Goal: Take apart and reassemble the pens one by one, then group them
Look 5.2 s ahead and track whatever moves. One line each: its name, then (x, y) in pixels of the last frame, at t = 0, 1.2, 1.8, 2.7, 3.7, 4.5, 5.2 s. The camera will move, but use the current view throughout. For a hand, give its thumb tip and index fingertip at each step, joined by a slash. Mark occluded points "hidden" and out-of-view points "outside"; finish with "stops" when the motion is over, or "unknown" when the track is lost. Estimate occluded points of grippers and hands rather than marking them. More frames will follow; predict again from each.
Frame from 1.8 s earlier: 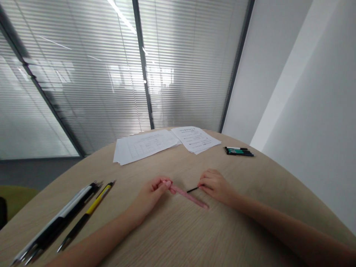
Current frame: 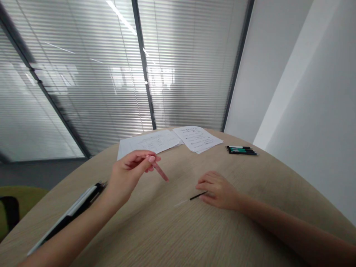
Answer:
pink pen: (158, 168) (171, 174) (169, 174) (179, 181) (170, 173) (180, 182) (181, 180)
thin ink refill: (191, 198) (198, 172) (198, 170) (201, 177) hidden hidden hidden
left hand: (155, 159)/(155, 156) (155, 176)/(155, 173) (154, 177)/(154, 174) (167, 188)/(171, 183) (171, 188)/(174, 185) (168, 188)/(172, 186) (166, 187)/(170, 185)
right hand: (201, 196)/(197, 192) (209, 173)/(207, 175) (210, 172)/(208, 174) (207, 178)/(205, 180) (207, 177)/(207, 180) (208, 175)/(205, 177) (207, 175)/(205, 177)

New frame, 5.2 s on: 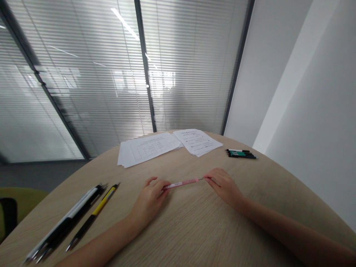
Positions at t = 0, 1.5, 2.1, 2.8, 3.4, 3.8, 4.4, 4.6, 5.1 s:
small pink pen tip cap: (206, 177) (230, 196) (228, 193) (204, 173) (204, 174) (204, 174) (204, 176) (203, 177) (202, 184)
right hand: (207, 179)/(205, 180) (218, 163)/(214, 161) (230, 194)/(229, 198) (204, 175)/(202, 168) (203, 175)/(202, 175) (203, 176)/(202, 177) (203, 177)/(202, 177) (202, 178)/(202, 178) (201, 184)/(201, 180)

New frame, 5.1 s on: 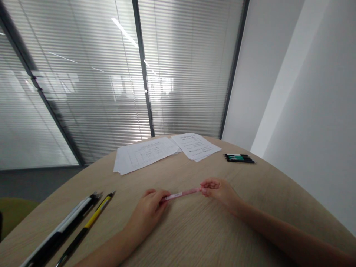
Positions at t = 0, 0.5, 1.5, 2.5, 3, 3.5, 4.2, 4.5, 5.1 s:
left hand: (165, 201)/(170, 199) (164, 202)/(170, 202) (166, 201)/(172, 201) (169, 202)/(169, 207) (169, 203)/(170, 205) (168, 203)/(167, 205) (168, 206)/(171, 202) stops
right hand: (200, 191)/(200, 187) (201, 190)/(204, 199) (199, 191)/(200, 195) (201, 195)/(208, 206) (200, 193)/(210, 209) (201, 194)/(201, 196) (204, 192)/(206, 201) (203, 191)/(202, 195) (204, 193)/(208, 205)

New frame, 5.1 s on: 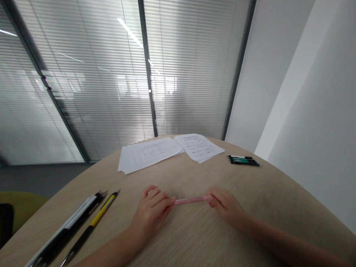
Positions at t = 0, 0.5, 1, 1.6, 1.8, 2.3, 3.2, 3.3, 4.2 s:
pink pen: (188, 200) (188, 199) (187, 200) (187, 195) (180, 207) (153, 214) (154, 218) (154, 218) (160, 214)
left hand: (170, 203)/(175, 203) (170, 201)/(174, 203) (172, 203)/(175, 204) (168, 187)/(178, 188) (163, 184)/(169, 191) (147, 182)/(138, 196) (149, 182)/(140, 198) (149, 182)/(141, 197) (151, 182)/(148, 199)
right hand: (208, 195)/(211, 207) (207, 197)/(209, 206) (206, 199)/(206, 201) (203, 203)/(207, 206) (201, 235)/(200, 216) (206, 215)/(199, 210) (203, 214)/(200, 216) (203, 214)/(200, 215) (199, 213)/(196, 215)

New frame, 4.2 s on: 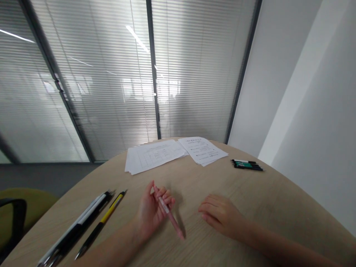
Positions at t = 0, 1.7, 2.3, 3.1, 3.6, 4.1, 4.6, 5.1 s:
pink pen: (168, 213) (245, 172) (244, 168) (252, 171) stops
yellow and black pen: (103, 221) (103, 221) (103, 221) (103, 221) (106, 221) (108, 222) (170, 212) (194, 203)
left hand: (158, 182)/(155, 199) (173, 190)/(175, 192) (175, 190)/(177, 194) (179, 192)/(179, 200) (141, 190)/(136, 193) (130, 199)/(121, 200) (164, 183)/(161, 195) (182, 202)/(180, 204)
right hand: (204, 215)/(200, 217) (254, 169)/(249, 171) (255, 167)/(249, 168) (226, 169)/(222, 168) (204, 209)/(197, 206) (204, 209)/(197, 205) (203, 207)/(197, 205) (203, 209)/(200, 205)

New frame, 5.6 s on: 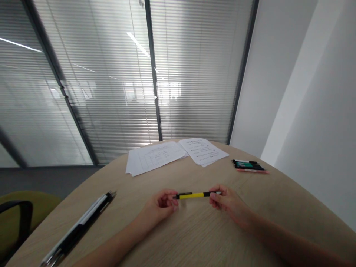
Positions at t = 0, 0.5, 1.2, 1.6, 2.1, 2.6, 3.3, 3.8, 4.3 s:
yellow and black pen: (196, 195) (195, 197) (148, 205) (151, 210) (156, 217) (155, 216) (158, 215) (172, 218) (167, 218)
left hand: (179, 210)/(178, 195) (173, 195)/(181, 194) (145, 174)/(137, 191) (146, 180)/(138, 194) (151, 184)/(142, 201) (150, 182)/(144, 200) (149, 179)/(147, 197) (165, 187)/(164, 200) (159, 183)/(157, 202)
right hand: (209, 195)/(210, 195) (207, 202)/(210, 199) (210, 214)/(205, 218) (208, 223)/(203, 228) (209, 198)/(206, 209) (211, 192)/(208, 203) (209, 194)/(207, 206) (203, 214)/(201, 227) (203, 214)/(202, 226)

